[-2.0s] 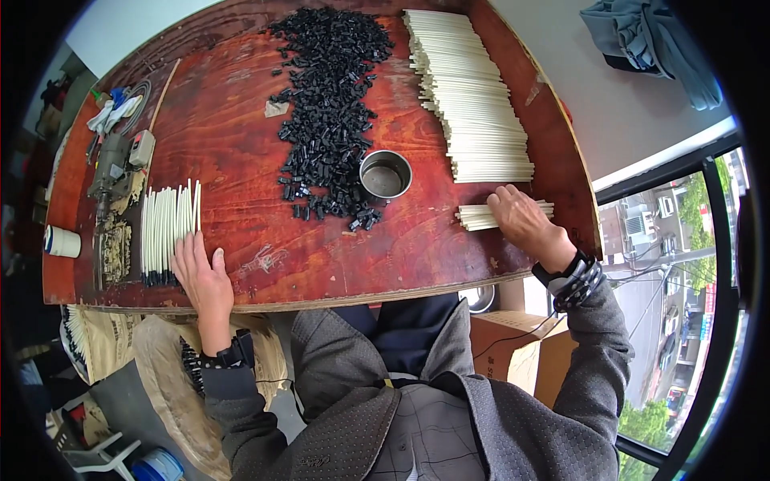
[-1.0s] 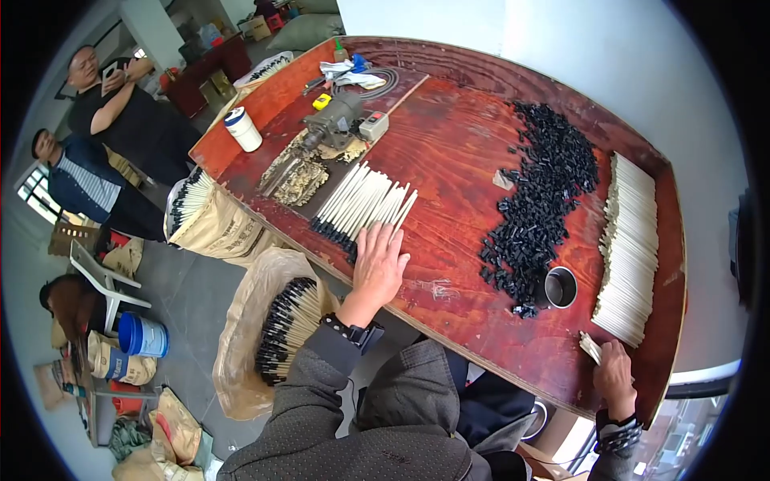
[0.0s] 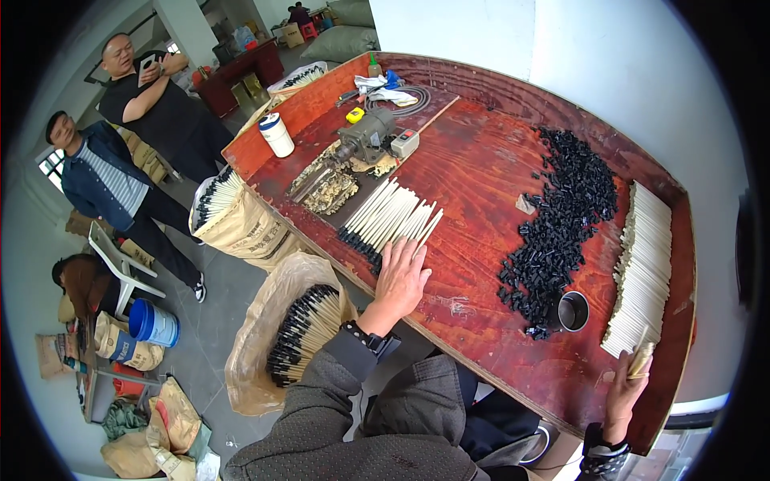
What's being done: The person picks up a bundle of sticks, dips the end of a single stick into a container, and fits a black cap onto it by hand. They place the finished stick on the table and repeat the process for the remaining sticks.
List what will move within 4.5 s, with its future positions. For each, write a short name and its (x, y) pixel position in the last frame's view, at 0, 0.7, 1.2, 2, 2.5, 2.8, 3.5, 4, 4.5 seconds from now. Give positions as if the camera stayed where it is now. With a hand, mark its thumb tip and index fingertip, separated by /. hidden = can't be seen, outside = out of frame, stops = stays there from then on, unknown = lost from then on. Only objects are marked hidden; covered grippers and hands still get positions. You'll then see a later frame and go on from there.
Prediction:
bundle of pale sticks: (639, 362) (616, 339) (611, 339) (603, 336) (603, 340) (602, 338) (600, 336) (608, 345) (626, 331)
pale stick: hidden hidden hidden hidden hidden hidden hidden (590, 334) (604, 318)
small black cap: hidden hidden hidden hidden hidden hidden hidden (496, 317) (492, 297)
left hand: (429, 271)/(423, 246) (525, 267)/(528, 239) (537, 288)/(541, 262) (538, 305)/(543, 275) unknown
right hand: (622, 357)/(628, 351) (609, 325)/(608, 324) (604, 327)/(605, 325) (601, 324)/(601, 327) (599, 327)/(601, 329) (598, 327)/(599, 330) (594, 325)/(593, 328) (601, 327)/(601, 329) (611, 312)/(614, 315)

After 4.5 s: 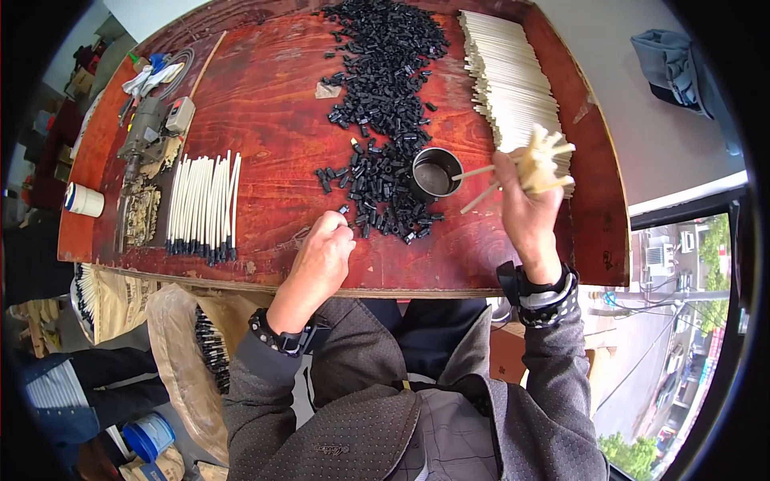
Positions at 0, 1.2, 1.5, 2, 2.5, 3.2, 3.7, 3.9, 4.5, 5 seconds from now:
bundle of pale sticks: (529, 172) (521, 198) (515, 206) (513, 201) (512, 190) (470, 153) (525, 182) (516, 189) (492, 196) (520, 191)
pale stick: (491, 168) (467, 204) (458, 212) (386, 173) hidden hidden hidden hidden hidden hidden
small black cap: (343, 210) (398, 232) (399, 238) (332, 228) hidden hidden hidden hidden hidden hidden
pale stick: hidden hidden hidden hidden hidden (468, 157) (469, 192) (458, 200) (434, 206) hidden
small black cap: hidden hidden hidden hidden hidden (337, 228) (365, 223) (382, 227) (379, 233) (191, 245)
left hand: (346, 242)/(351, 238) (389, 234)/(392, 225) (389, 237)/(392, 229) (332, 238)/(331, 238) (255, 235)/(251, 228) (333, 233)/(332, 224) (362, 226)/(360, 219) (371, 226)/(373, 219) (364, 237)/(361, 231) (196, 237)/(194, 235)
right hand: (497, 158)/(503, 159) (492, 181)/(487, 185) (482, 190)/(481, 191) (492, 178)/(489, 183) (489, 173)/(488, 178) (461, 151)/(478, 149) (499, 163)/(495, 168) (491, 168)/(485, 174) (461, 188)/(468, 184) (502, 174)/(498, 175)

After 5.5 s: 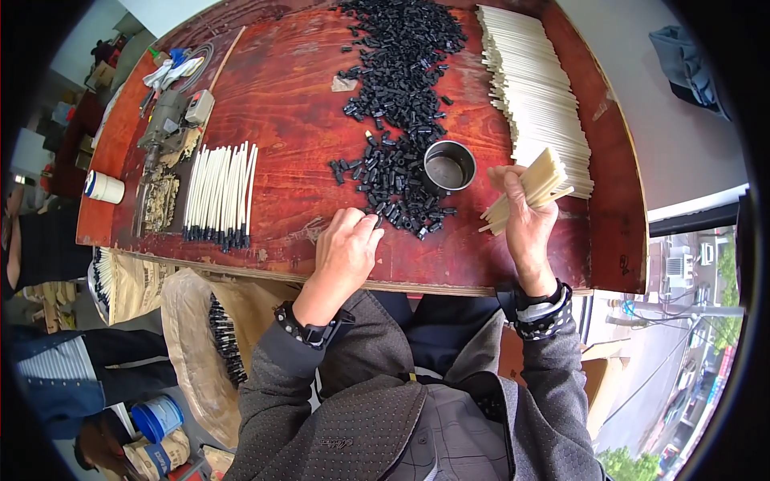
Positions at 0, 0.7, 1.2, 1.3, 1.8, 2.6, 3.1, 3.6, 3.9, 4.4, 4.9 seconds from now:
bundle of pale sticks: (528, 190) (533, 190) (513, 158) (537, 160) (514, 188) (527, 180) (520, 180) (537, 177) (520, 151) (537, 166) (527, 200)
pale stick: hidden (513, 190) (486, 158) (489, 165) (464, 198) (196, 182) hidden hidden hidden hidden hidden
small black cap: (374, 220) (374, 233) (383, 222) (389, 221) (410, 229) hidden hidden hidden hidden hidden hidden
pale stick: hidden hidden hidden hidden hidden hidden (502, 186) (518, 177) (506, 147) (482, 174) (464, 205)
small black cap: hidden hidden hidden hidden hidden hidden hidden hidden hidden (395, 218) (410, 227)
left hand: (376, 231)/(375, 218) (371, 236)/(372, 229) (384, 228)/(381, 219) (391, 228)/(386, 220) (410, 234)/(406, 224) (198, 223)/(195, 218) (330, 192)/(341, 176) (330, 193)/(336, 182) (327, 200)/(331, 187) (382, 216)/(386, 212) (399, 226)/(404, 218)
right hand: (512, 174)/(509, 168) (512, 178)/(518, 179) (489, 146)/(494, 149) (501, 145)/(501, 152) (482, 169)/(476, 174) (515, 157)/(510, 165) (501, 167)/(506, 174) (512, 166)/(519, 172) (496, 138)/(504, 141) (509, 143)/(507, 148) (485, 175)/(485, 177)

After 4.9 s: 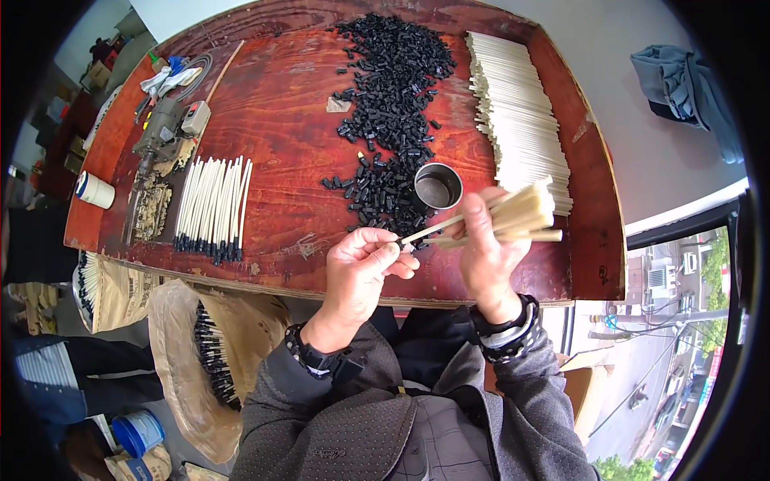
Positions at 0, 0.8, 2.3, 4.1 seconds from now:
bundle of pale sticks: (508, 216) (513, 204) (528, 192) (509, 189)
pale stick: (450, 222) (189, 195) hidden hidden
pale stick: hidden hidden (500, 205) (186, 181)
left hand: (388, 243)/(393, 235) (179, 231)/(176, 228) (343, 240)/(343, 237) (184, 229)/(181, 224)
right hand: (469, 194)/(469, 196) (503, 175)/(502, 179) (504, 178)/(509, 182) (495, 170)/(494, 176)

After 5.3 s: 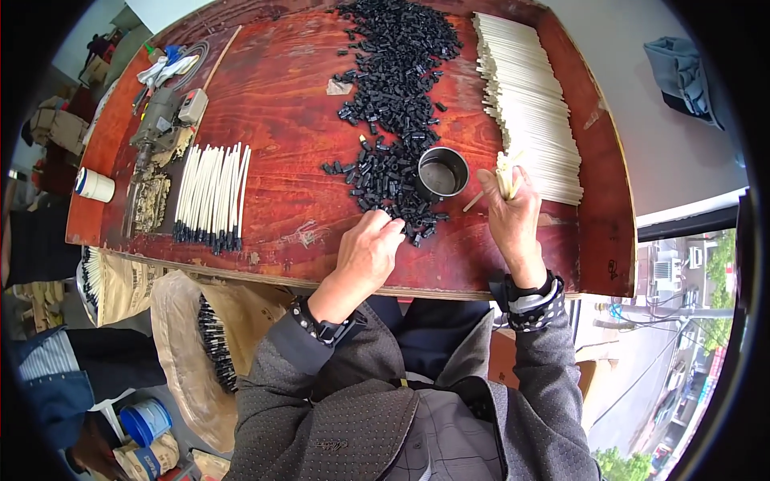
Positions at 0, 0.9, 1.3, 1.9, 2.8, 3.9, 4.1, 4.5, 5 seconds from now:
bundle of pale sticks: (505, 180) (528, 168) (509, 189) (484, 183) (530, 189) (534, 186) (533, 166) (530, 164) (512, 196)
pale stick: (487, 190) (481, 178) (466, 203) (439, 203) hidden hidden hidden hidden hidden
small black cap: hidden (395, 235) (414, 240) (395, 235) hidden hidden hidden hidden hidden
pale stick: hidden hidden hidden hidden hidden (517, 184) (513, 159) (502, 158) (457, 200)
small black cap: hidden hidden hidden hidden hidden hidden hidden (382, 221) (404, 229)
left hand: (397, 237)/(400, 223) (394, 243)/(396, 231) (414, 248)/(416, 238) (394, 239)/(393, 230) (228, 221)/(220, 209) (384, 235)/(388, 231) (387, 241)/(394, 230) (386, 228)/(388, 216) (391, 224)/(396, 222)
right hand: (481, 174)/(493, 179) (497, 148)/(495, 157) (485, 165)/(479, 175) (456, 175)/(458, 182) (520, 165)/(520, 165) (511, 174)/(512, 178) (501, 151)/(507, 152) (494, 149)/(498, 153) (489, 166)/(482, 175)

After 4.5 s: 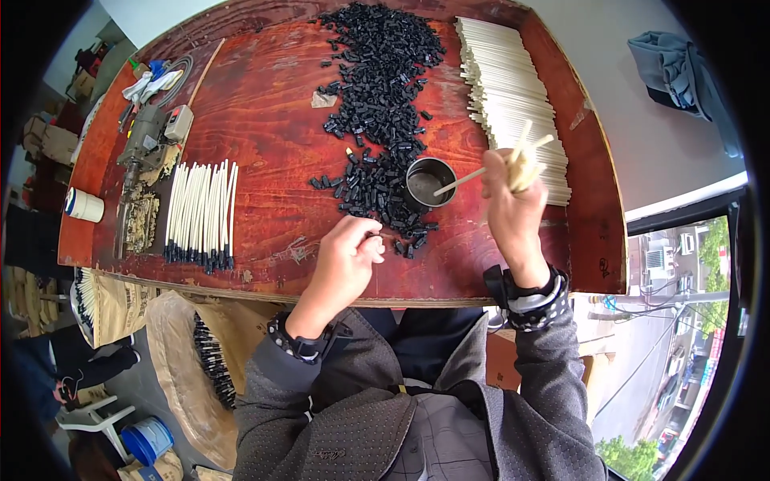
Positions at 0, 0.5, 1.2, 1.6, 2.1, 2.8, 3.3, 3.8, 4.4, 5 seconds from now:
bundle of pale sticks: (520, 172) (503, 205) (517, 198) (515, 195) (506, 199) (504, 200) (496, 169) (511, 191) (479, 203) (504, 199)
pale stick: (491, 167) (448, 211) (229, 176) (182, 207) hidden hidden hidden hidden hidden hidden
small black cap: (374, 234) (397, 243) (235, 249) (179, 251) (194, 236) (194, 236) (194, 236) (194, 236) hidden hidden
pale stick: hidden hidden hidden hidden hidden hidden (477, 174) (461, 199) (420, 215) (182, 196)
small black cap: hidden hidden hidden hidden hidden hidden (379, 230) (399, 245) (372, 246) (194, 229)
left hand: (378, 241)/(380, 230) (383, 238)/(388, 236) (214, 236)/(214, 236) (188, 242)/(184, 239) (392, 257)/(400, 245) (387, 253)/(389, 245) (385, 258)/(385, 252) (397, 253)/(394, 244) (367, 242)/(362, 235) (195, 230)/(190, 228)
right hand: (483, 158)/(487, 162) (479, 177)/(472, 185) (507, 171)/(503, 174) (504, 170)/(495, 173) (491, 184)/(487, 189) (481, 190)/(487, 193) (478, 158)/(481, 162) (482, 167)/(478, 176) (460, 180)/(459, 189) (488, 170)/(486, 181)

